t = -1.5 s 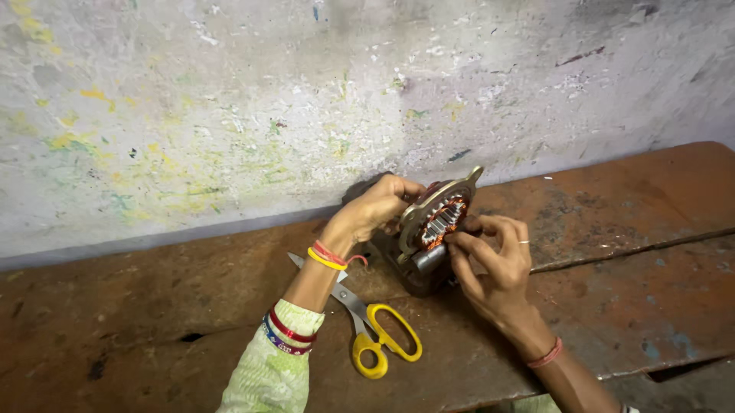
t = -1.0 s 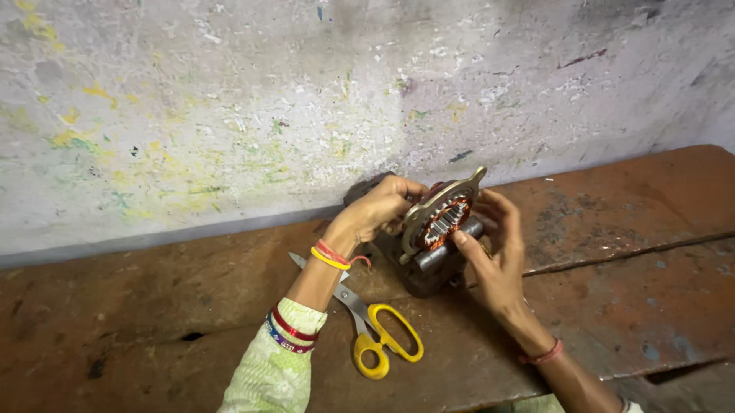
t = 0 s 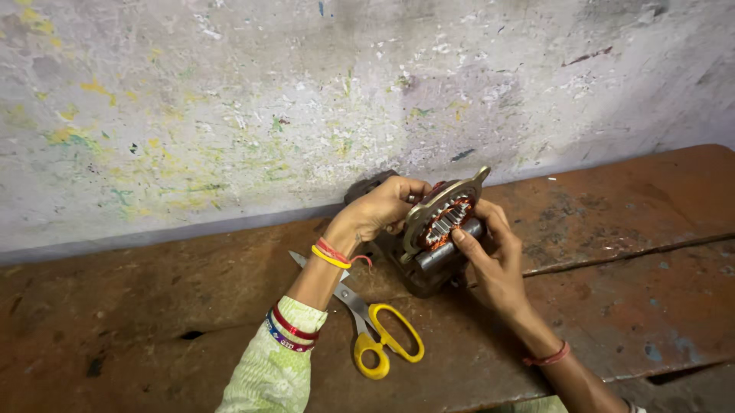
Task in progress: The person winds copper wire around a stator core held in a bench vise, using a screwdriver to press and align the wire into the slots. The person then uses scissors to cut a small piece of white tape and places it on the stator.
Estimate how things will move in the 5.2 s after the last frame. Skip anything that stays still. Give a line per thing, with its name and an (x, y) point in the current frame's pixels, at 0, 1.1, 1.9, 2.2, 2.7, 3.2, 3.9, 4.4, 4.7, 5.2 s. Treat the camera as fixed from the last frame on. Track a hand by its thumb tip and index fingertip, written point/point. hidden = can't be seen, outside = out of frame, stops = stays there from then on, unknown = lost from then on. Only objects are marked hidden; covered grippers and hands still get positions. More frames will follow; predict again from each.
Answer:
thin copper wire strand: hidden hidden hidden hidden (448, 237) (450, 238) (470, 247) (478, 259) stops
left hand: (421, 219)/(441, 208) (423, 214)/(444, 206) (416, 211)/(425, 201) (384, 228)/(390, 195) (448, 250)/(431, 213) (449, 242)/(431, 211) (455, 233)/(431, 211) stops
right hand: (456, 233)/(459, 208) (460, 231)/(467, 207) (468, 239)/(484, 199) (461, 251)/(456, 230) (466, 252)/(452, 235) (473, 253)/(456, 234) (475, 253)/(492, 234) (494, 271)/(500, 266) (496, 271)/(498, 268) (487, 274)/(489, 261)

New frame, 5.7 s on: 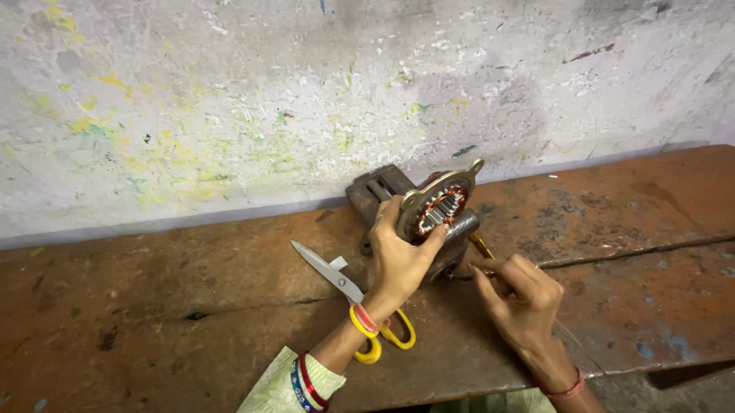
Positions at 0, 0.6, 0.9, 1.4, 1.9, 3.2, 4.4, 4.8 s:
thin copper wire strand: (470, 258) (470, 270) (467, 257) (461, 232) (444, 182) (470, 253) (490, 270) (513, 286)
left hand: (442, 226)/(421, 203) (442, 225)/(418, 205) (441, 225)/(416, 206) (442, 225)/(415, 207) (440, 222)/(416, 203) (442, 227)/(418, 199) (473, 303)/(495, 276) (475, 281)/(478, 274)
right hand: (479, 271)/(483, 262) (489, 293)/(490, 284) (518, 332)/(511, 319) (483, 240)/(471, 234) (461, 175)/(448, 173) (488, 281)/(490, 265) (501, 295)/(503, 279) (555, 312)/(557, 300)

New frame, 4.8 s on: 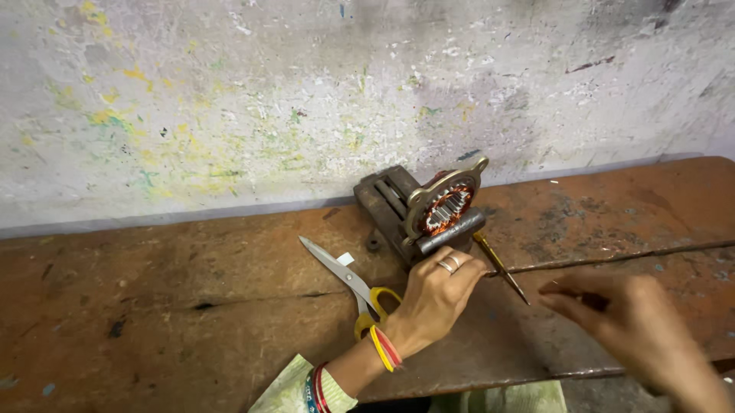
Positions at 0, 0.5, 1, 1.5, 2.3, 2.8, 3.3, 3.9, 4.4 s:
thin copper wire strand: (511, 281) (497, 216) (453, 197) (444, 195) (447, 229) (447, 228) (452, 232) (445, 229) (446, 237)
left hand: (475, 274)/(478, 267) (466, 276)/(456, 254) (418, 197)/(430, 194) (431, 203)/(443, 198) (432, 190)/(443, 185) (435, 188)/(443, 187) (434, 186)/(444, 184) (429, 190)/(439, 187) (424, 199)/(440, 193)
right hand: (551, 307)/(553, 296) (520, 222)/(523, 219) (460, 200)/(462, 194) (448, 199)/(451, 190) (453, 235)/(454, 224) (464, 242)/(448, 242) (456, 240)/(458, 239) (453, 237)/(451, 224) (455, 238)/(451, 224)

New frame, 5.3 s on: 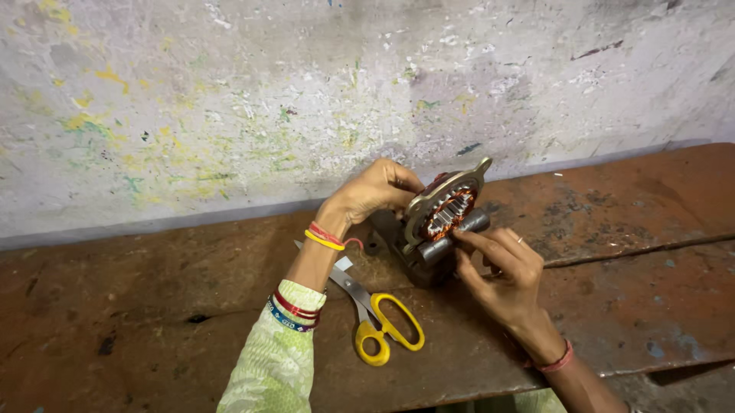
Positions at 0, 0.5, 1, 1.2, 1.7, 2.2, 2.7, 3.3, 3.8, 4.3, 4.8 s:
left hand: (417, 205)/(425, 201) (427, 192)/(427, 190) (433, 189)/(432, 191) (434, 191)/(432, 191) (421, 196)/(433, 188) (425, 185)/(431, 185) (418, 178)/(420, 179) (431, 176)/(432, 179) (440, 182)/(444, 187) (422, 210)/(433, 202) (430, 187)/(438, 186)
right hand: (462, 249)/(460, 229) (464, 254)/(456, 232) (466, 254)/(455, 231) (464, 255)/(455, 233) (464, 256)/(455, 232) (475, 256)/(462, 225) (477, 250)/(454, 227) (477, 250)/(455, 228) (466, 254)/(456, 227) (456, 251)/(459, 227) (484, 248)/(477, 228)

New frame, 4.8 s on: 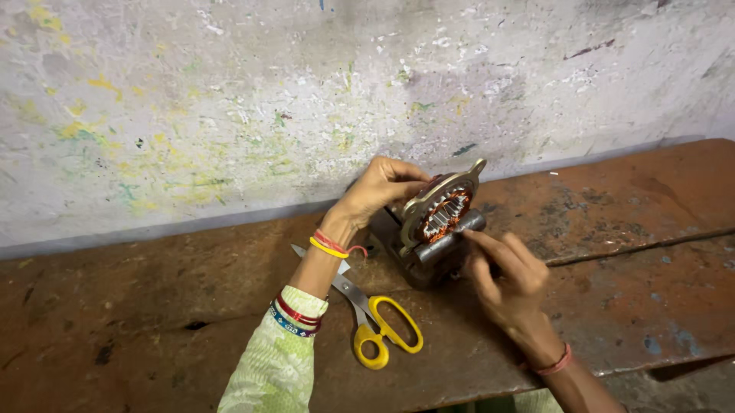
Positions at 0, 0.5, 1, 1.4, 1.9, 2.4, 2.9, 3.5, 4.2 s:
left hand: (425, 188)/(433, 186) (420, 198)/(433, 192) (417, 201)/(432, 193) (420, 200)/(435, 194) (417, 202)/(433, 195) (422, 201)/(432, 197) (416, 209)/(427, 205) (414, 209)/(423, 206) (420, 196)/(427, 190)
right hand: (480, 248)/(472, 228) (499, 243)/(490, 231) (500, 243)/(492, 234) (502, 239)/(493, 231) (512, 237)/(506, 238) (511, 237)/(512, 238) (472, 239)/(470, 226) (457, 235)/(453, 224) (456, 232)/(453, 223)

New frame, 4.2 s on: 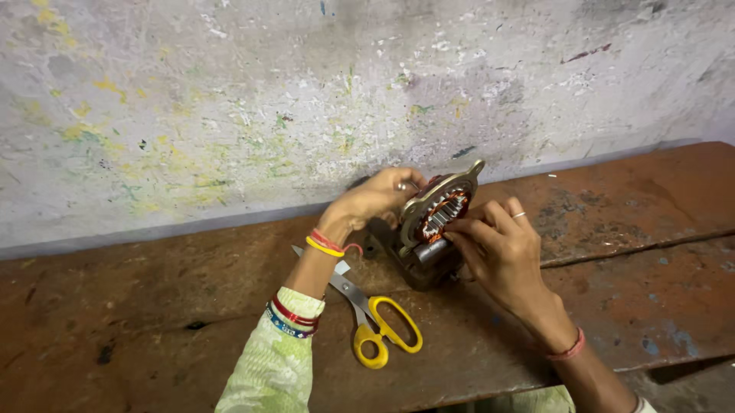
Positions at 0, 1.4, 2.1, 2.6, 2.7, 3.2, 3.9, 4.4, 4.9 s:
thin copper wire strand: (443, 234) (464, 239) (466, 241) (482, 252) (482, 252) (465, 236) (448, 232) (443, 229) (439, 234)
left hand: (420, 198)/(426, 193) (421, 214)/(434, 197) (422, 214)/(432, 198) (423, 210)/(436, 199) (422, 211)/(435, 199) (420, 211)/(433, 200) (418, 211)/(422, 210) (420, 213)/(423, 211) (420, 214)/(429, 207)
right hand: (455, 234)/(452, 225) (477, 251)/(483, 230) (484, 260)/(480, 232) (514, 278)/(503, 256) (523, 281)/(505, 259) (481, 251)/(477, 235) (467, 244)/(455, 228) (467, 246)/(451, 227) (464, 248)/(447, 229)

